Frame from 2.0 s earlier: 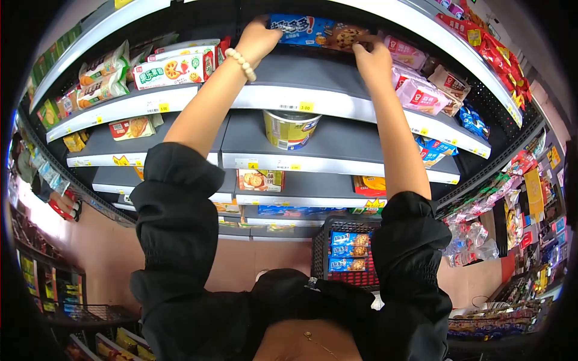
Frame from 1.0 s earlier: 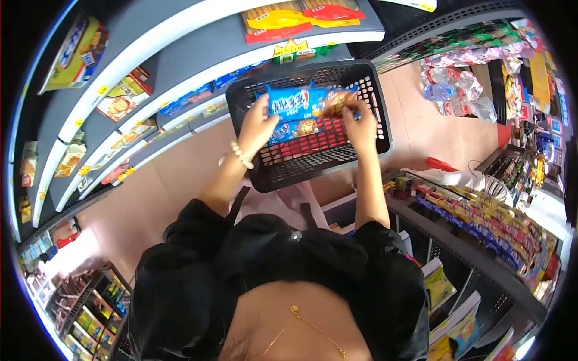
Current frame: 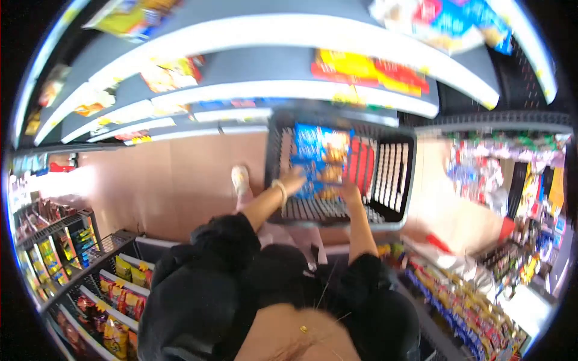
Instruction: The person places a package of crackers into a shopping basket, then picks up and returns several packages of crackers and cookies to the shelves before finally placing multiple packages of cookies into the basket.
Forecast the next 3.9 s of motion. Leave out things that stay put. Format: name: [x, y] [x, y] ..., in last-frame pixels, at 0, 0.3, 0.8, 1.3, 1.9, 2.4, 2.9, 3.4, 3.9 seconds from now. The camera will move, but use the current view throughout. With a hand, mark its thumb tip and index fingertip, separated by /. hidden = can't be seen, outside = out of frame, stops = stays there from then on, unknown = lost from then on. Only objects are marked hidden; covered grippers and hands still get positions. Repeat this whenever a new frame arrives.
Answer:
blue chocolate chip cookie pack: hidden hidden hidden hidden hidden [134, 90] [351, 176] [359, 170] [358, 166]
left hand: [304, 177]/[301, 168] [259, 136]/[267, 122] unknown
right hand: [338, 186]/[338, 185] [337, 162]/[338, 154] unknown

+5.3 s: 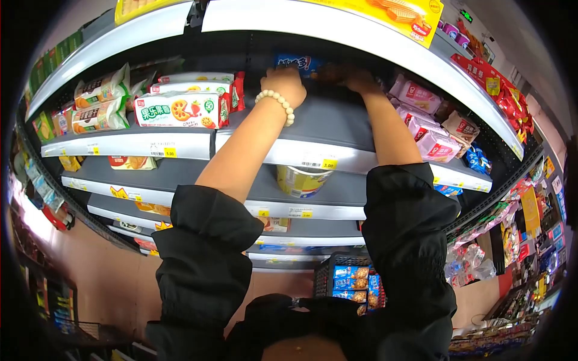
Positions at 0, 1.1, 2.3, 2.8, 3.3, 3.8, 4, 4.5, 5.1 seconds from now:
blue chocolate chip cookie pack: [312, 68] [379, 113] [367, 293] [359, 296] [359, 296] [364, 299] [370, 301] [399, 262] [350, 106]
left hand: [294, 83]/[292, 73] [329, 68]/[320, 53] [349, 319]/[349, 314] [358, 312]/[354, 307] [343, 307]/[337, 296] [352, 305]/[349, 305] [357, 305]/[351, 300] [372, 273]/[370, 265] [288, 103]/[281, 90]
right hand: [337, 75]/[343, 58] [429, 119]/[422, 111] [382, 294]/[380, 293] [372, 291]/[371, 289] [372, 298]/[376, 293] [377, 296]/[377, 297] [385, 297]/[385, 298] [418, 271]/[420, 266] [386, 129]/[398, 113]

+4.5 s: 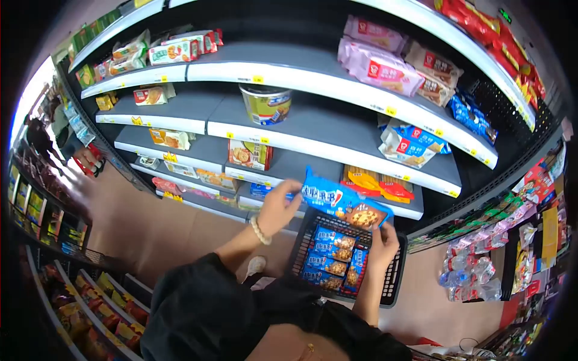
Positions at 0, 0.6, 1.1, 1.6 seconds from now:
blue chocolate chip cookie pack: [343, 202] [267, 32] [287, 30] [286, 26]
left hand: [300, 197]/[300, 188] [223, 37]/[222, 31] [254, 40]/[254, 38] [267, 28]/[264, 33]
right hand: [375, 227]/[379, 223] [301, 45]/[319, 35] [295, 28]/[299, 24] [291, 25]/[294, 22]

